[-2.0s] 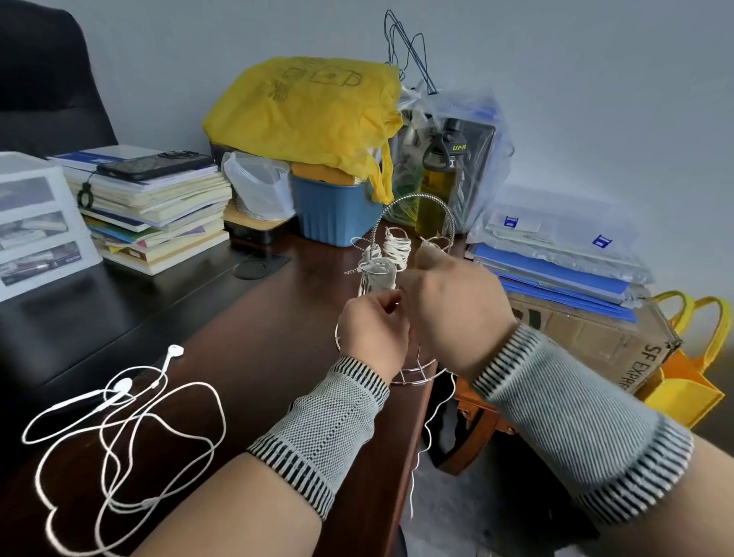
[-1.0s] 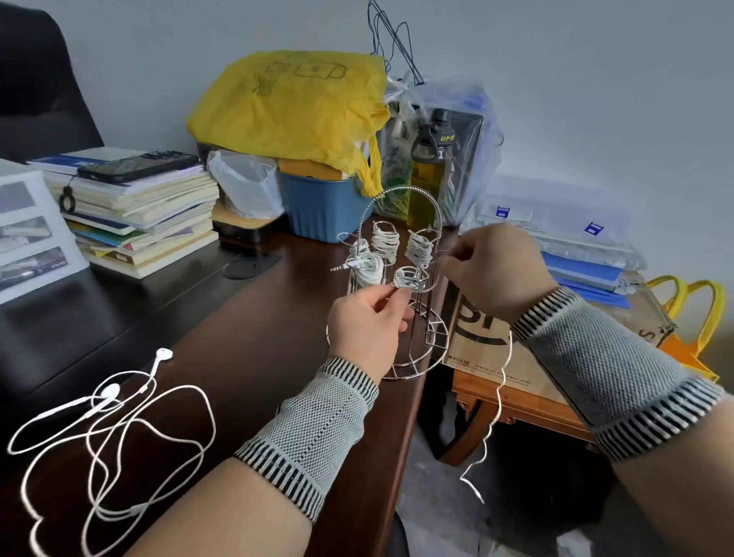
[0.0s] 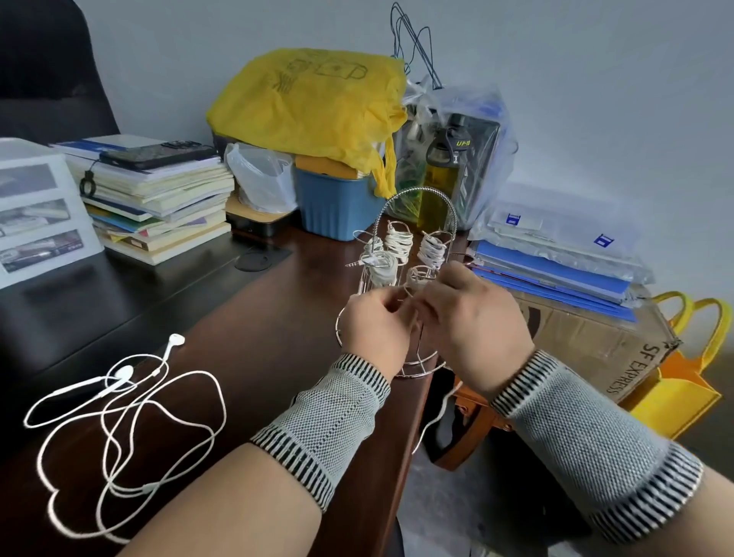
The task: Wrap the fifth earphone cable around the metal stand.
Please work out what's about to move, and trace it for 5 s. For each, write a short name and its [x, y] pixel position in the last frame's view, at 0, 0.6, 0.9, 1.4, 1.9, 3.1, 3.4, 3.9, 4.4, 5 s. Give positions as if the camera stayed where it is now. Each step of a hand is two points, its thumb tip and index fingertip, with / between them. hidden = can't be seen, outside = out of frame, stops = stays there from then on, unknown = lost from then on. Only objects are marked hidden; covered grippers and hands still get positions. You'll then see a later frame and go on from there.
white wired earphones: [420, 277] [424, 284] [422, 285] [423, 285] [426, 284] [425, 284] [423, 285] [419, 286] [422, 287] [431, 287]
metal wire stand with arched handle: [404, 287] [429, 293] [433, 292] [426, 287] [428, 289] [427, 287] [426, 288] [421, 288] [428, 288] [432, 288]
left hand: [410, 294]/[417, 304] [408, 312]/[405, 321] [420, 317]/[420, 319] [457, 323]/[435, 324] [426, 326]/[422, 336] [412, 257]/[402, 265] [400, 297]/[395, 308] [382, 311]/[400, 303] [402, 328]/[405, 329] [388, 335]/[388, 338]
right hand: [418, 309]/[424, 311] [448, 308]/[439, 305] [461, 328]/[442, 305] [435, 317]/[434, 311] [440, 307]/[440, 311] [438, 283]/[438, 302] [435, 282]/[434, 300] [434, 285]/[434, 299] [431, 311]/[436, 306] [419, 305]/[426, 301]

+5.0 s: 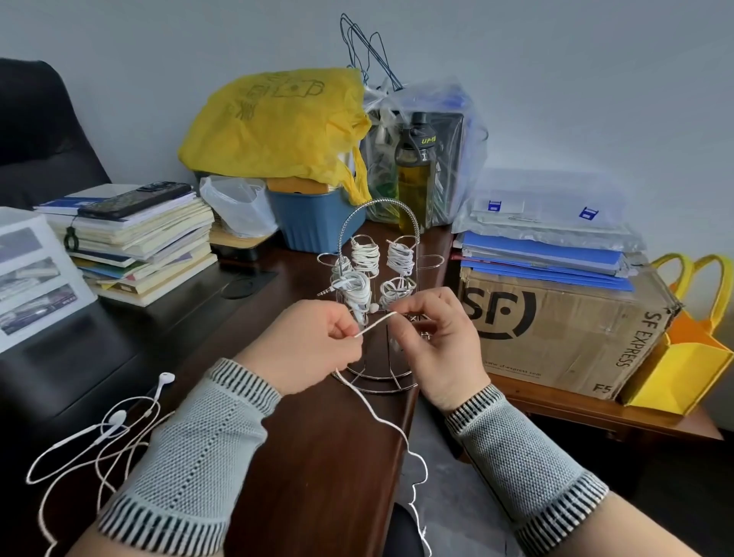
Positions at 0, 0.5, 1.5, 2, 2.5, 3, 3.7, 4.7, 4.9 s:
white wired earphones: [396, 294] [406, 291] [389, 299] [389, 301] [383, 296] [384, 299] [387, 300] [380, 302] [382, 295]
left hand: [361, 346]/[360, 350] [399, 286]/[405, 302] [370, 290]/[366, 304] [363, 328]/[374, 325] [370, 341]/[375, 335] [342, 323]/[348, 332] [374, 250]/[370, 282] [366, 329]/[373, 334] [376, 339]/[376, 340]
right hand: [388, 313]/[391, 308] [409, 297]/[408, 311] [411, 293]/[404, 305] [403, 301]/[410, 310] [377, 328]/[366, 314] [389, 312]/[393, 316] [398, 293]/[392, 313] [394, 319]/[400, 310] [385, 334]/[367, 310]

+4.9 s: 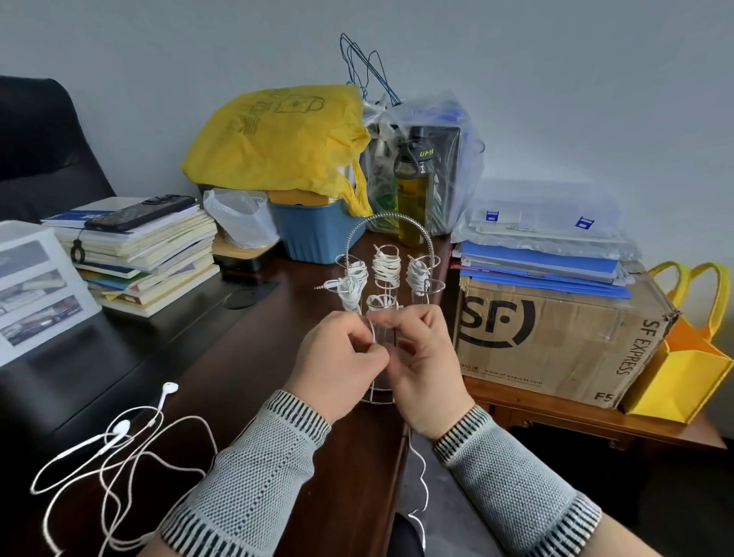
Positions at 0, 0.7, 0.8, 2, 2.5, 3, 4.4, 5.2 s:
left hand: [377, 347]/[377, 348] [367, 322]/[368, 320] [367, 300]/[372, 302] [378, 325]/[380, 352] [374, 344]/[366, 346] [373, 278]/[378, 279] [376, 338]/[377, 349] [360, 311]/[362, 329]
right hand: [385, 343]/[367, 319] [392, 307]/[390, 320] [399, 303]/[391, 319] [393, 328]/[392, 315] [379, 328]/[381, 321] [405, 301]/[399, 317] [399, 312]/[407, 310] [395, 309]/[389, 318]

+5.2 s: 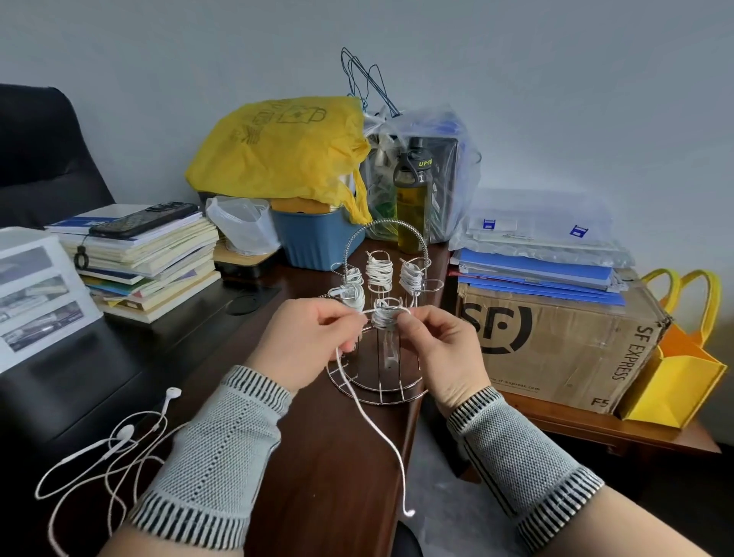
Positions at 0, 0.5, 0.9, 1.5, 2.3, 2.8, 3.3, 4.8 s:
left hand: [364, 316]/[366, 334] [386, 298]/[391, 314] [368, 287]/[376, 328] [359, 304]/[374, 343] [395, 340]/[385, 371] [374, 332]/[375, 337] [377, 279]/[371, 307] [393, 333]/[390, 343]
right hand: [397, 314]/[392, 322] [401, 306]/[395, 322] [402, 295]/[394, 320] [401, 293]/[396, 322] [397, 340]/[380, 318] [389, 325]/[389, 322] [405, 294]/[398, 320] [391, 340]/[376, 320]

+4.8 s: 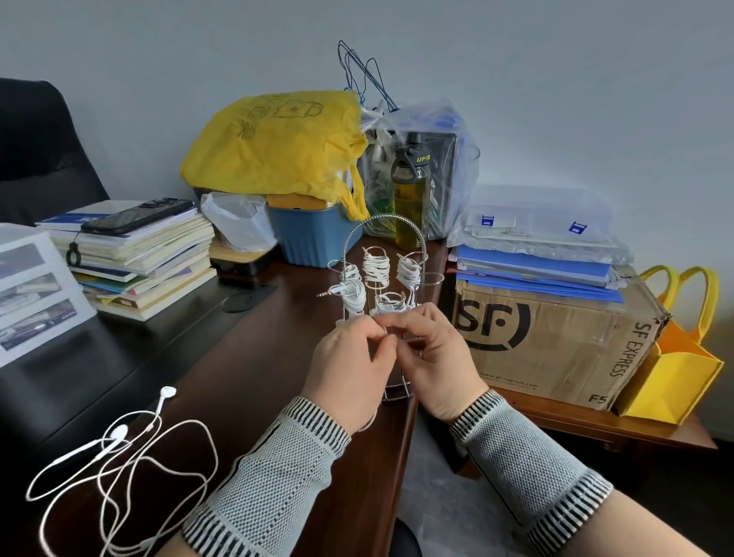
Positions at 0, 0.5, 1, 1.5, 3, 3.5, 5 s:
left hand: [391, 331]/[387, 341] [375, 313]/[364, 339] [367, 279]/[383, 313] [376, 302]/[395, 337] [391, 311]/[396, 304] [389, 309]/[390, 303] [383, 308]/[384, 291]
right hand: [389, 338]/[373, 318] [402, 312]/[399, 323] [410, 297]/[402, 318] [411, 295]/[407, 318] [404, 310]/[411, 329] [428, 277]/[441, 287] [406, 327]/[404, 334]

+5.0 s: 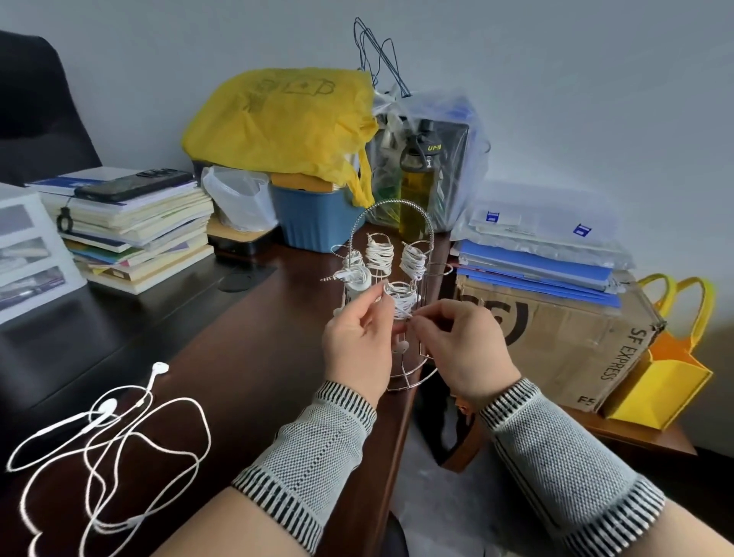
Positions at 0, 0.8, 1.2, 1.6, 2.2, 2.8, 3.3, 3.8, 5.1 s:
left hand: [390, 296]/[392, 277] [390, 297]/[387, 285] [388, 298]/[385, 283] [386, 296]/[381, 284] [386, 300]/[383, 287] [389, 299]/[387, 289] [388, 299]/[388, 290] [388, 297]/[388, 290] [391, 295]/[393, 292]
right hand: [411, 316]/[409, 323] [422, 304]/[416, 293] [408, 314]/[410, 316] [401, 317]/[401, 319] [406, 309]/[406, 317] [405, 311]/[408, 315] [408, 307]/[408, 315] [405, 303]/[406, 314] [390, 270]/[399, 280]

